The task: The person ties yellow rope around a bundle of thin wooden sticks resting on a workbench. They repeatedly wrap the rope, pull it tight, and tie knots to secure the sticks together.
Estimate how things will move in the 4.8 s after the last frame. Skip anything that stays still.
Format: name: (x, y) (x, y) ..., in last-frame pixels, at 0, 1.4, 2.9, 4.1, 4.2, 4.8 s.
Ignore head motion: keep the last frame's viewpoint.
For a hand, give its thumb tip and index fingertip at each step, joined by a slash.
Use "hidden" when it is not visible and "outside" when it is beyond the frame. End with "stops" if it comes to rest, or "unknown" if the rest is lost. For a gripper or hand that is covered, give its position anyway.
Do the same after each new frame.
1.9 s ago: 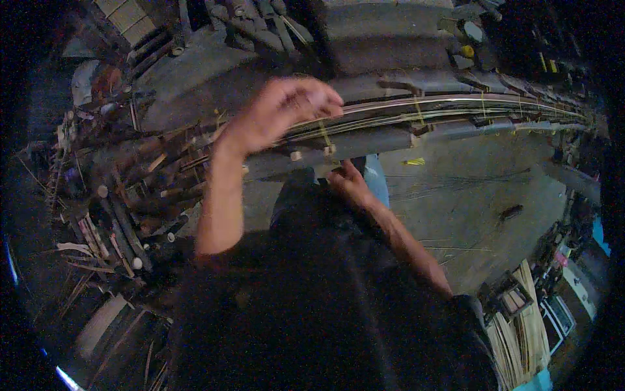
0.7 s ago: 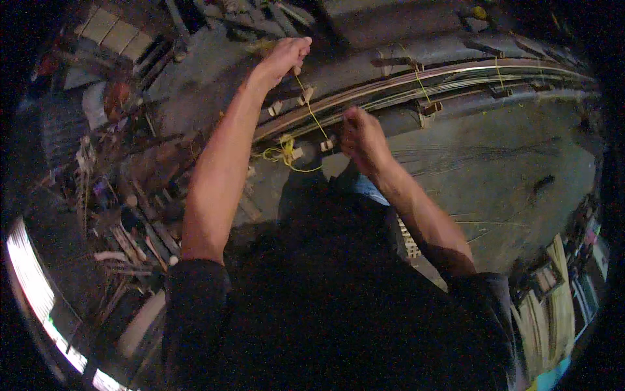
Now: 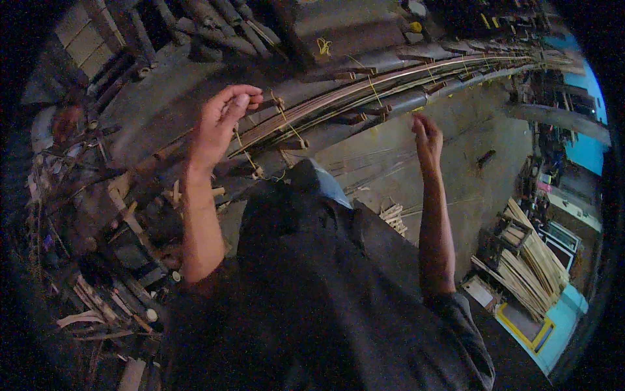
left hand: (248, 94)/(258, 94) (283, 120)/(282, 126) (238, 148)/(236, 145) (212, 154)/(211, 140) (221, 165)/(219, 148) (448, 88)/(446, 77)
right hand: (416, 119)/(410, 119) (287, 204)/(291, 198) (214, 139)/(217, 138) (334, 217)/(337, 203) (347, 218)/(349, 206) (375, 181)/(374, 183)

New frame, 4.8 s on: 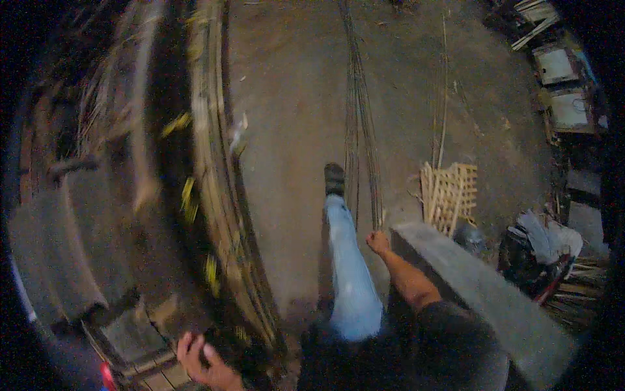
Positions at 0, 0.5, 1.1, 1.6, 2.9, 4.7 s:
long thin bamboo stick: hidden (351, 107) outside hidden hidden hidden
left hand: (204, 346)/(190, 336) (224, 163)/(208, 154) (270, 239)/(228, 228) (261, 339)/(264, 327) (188, 374)/(182, 353) unknown
right hand: (370, 227)/(372, 228) (349, 126)/(352, 130) (391, 92)/(386, 95) (134, 67)/(135, 38) (352, 224)/(354, 217) unknown

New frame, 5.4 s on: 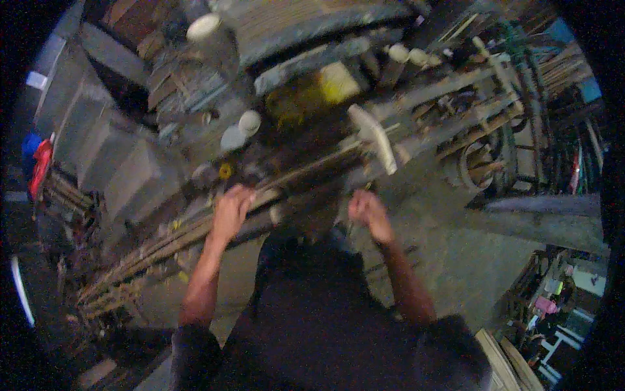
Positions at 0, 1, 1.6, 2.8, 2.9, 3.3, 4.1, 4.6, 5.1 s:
long thin bamboo stick: (269, 186) (200, 214) (232, 181) (232, 181) (232, 181) (232, 181) (268, 198) (206, 222) (206, 222)
yellow rope bundle: hidden (222, 161) (274, 120) hidden hidden hidden hidden hidden hidden
left hand: (252, 200)/(251, 195) (285, 194)/(288, 185) (274, 133)/(278, 139) (279, 142)/(275, 145) (274, 148)/(270, 150) (310, 158)/(308, 152) (349, 165)/(343, 165) (314, 107)/(312, 108) (213, 172)/(220, 169)
right hand: (350, 188)/(347, 179) (247, 127)/(249, 124) (287, 249)/(289, 243) (291, 198)/(294, 194) (278, 210)/(279, 205) (363, 200)/(362, 193) (358, 167)/(346, 161) (349, 217)/(335, 205) (310, 166)/(304, 159)

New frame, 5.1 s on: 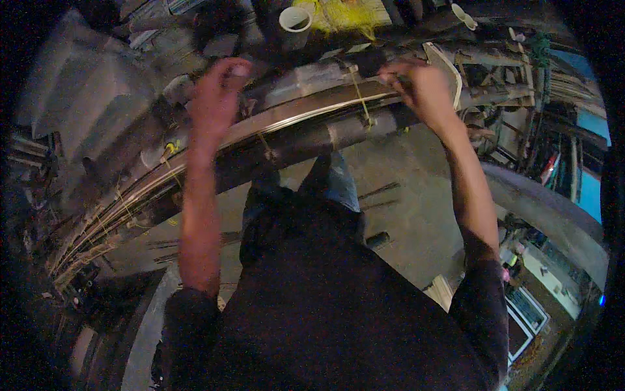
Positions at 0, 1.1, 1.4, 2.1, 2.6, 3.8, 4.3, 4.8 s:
long thin bamboo stick: (229, 145) (173, 177) (176, 178) (213, 157) (213, 157) (213, 157) (213, 157) (123, 209)
yellow rope bundle: hidden (179, 106) (183, 96) (193, 76) (167, 118) hidden hidden hidden
yellow rope bundle: hidden hidden hidden hidden hidden (162, 106) (153, 128) (153, 128)
yellow rope bundle: hidden hidden hidden hidden hidden hidden (145, 265) (108, 171)
left hand: (260, 66)/(262, 66) (262, 137)/(258, 135) (255, 142)/(249, 141) (159, 91)/(163, 85) (167, 177)/(166, 161) (160, 105)/(165, 112) (129, 204)/(132, 194) (134, 202)/(136, 199)
right hand: (391, 86)/(383, 75) (218, 96)/(222, 80) (257, 195)/(250, 189) (249, 149)/(248, 157) (197, 226)/(191, 217) (190, 180)/(179, 169) (134, 250)/(134, 243) (105, 163)/(113, 167)

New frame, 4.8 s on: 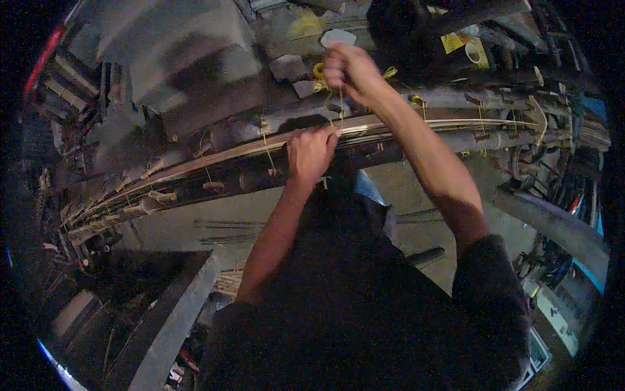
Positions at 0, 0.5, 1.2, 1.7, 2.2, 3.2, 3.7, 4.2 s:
long thin bamboo stick: (273, 145) (317, 141) (229, 153) (304, 141) (307, 141) (219, 159) (238, 155) (238, 155)
yellow rope bundle: (320, 83) (327, 58) hidden hidden hidden hidden hidden hidden
yellow rope bundle: hidden hidden (247, 191) (294, 227) (274, 98) hidden hidden hidden
yellow rope bundle: hidden hidden hidden hidden hidden (104, 164) (153, 114) (93, 182)
left hand: (337, 133)/(330, 133) (332, 62)/(327, 69) (265, 155)/(261, 150) (261, 155)/(262, 146) (261, 86)/(259, 95) (216, 157)/(216, 153) (219, 101)/(221, 114) (150, 174)/(154, 168)
right hand: (330, 72)/(328, 83) (321, 210)/(324, 206) (237, 180)/(241, 166) (250, 174)/(253, 175) (261, 214)/(256, 204) (175, 118)/(179, 107) (228, 220)/(224, 211) (163, 221)/(160, 217)

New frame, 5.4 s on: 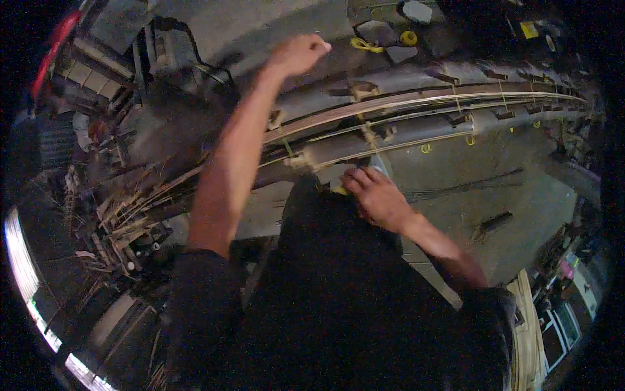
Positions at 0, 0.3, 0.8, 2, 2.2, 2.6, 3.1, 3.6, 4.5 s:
long thin bamboo stick: (327, 117) (327, 117) (320, 108) (334, 118) (334, 118) (256, 142) (197, 171) (230, 147) (224, 151)
yellow rope bundle: (341, 190) (288, 205) hidden hidden hidden hidden hidden hidden hidden
yellow rope bundle: hidden hidden hidden hidden hidden hidden (246, 196) (172, 127) (200, 99)
left hand: (329, 48)/(325, 51) (276, 115)/(278, 104) (291, 125)/(285, 119) (282, 101)/(287, 95) (233, 132)/(239, 126) (168, 182)/(175, 177) (179, 181)/(179, 171) (224, 153)/(223, 146) (157, 121)/(164, 115)
right hand: (346, 193)/(346, 181) (301, 191)/(307, 185) (247, 84)/(244, 78) (347, 157)/(350, 155) (346, 121)/(344, 119) (384, 108)/(380, 99) (258, 202)/(260, 190) (198, 106)/(208, 99) (250, 208)/(252, 203)

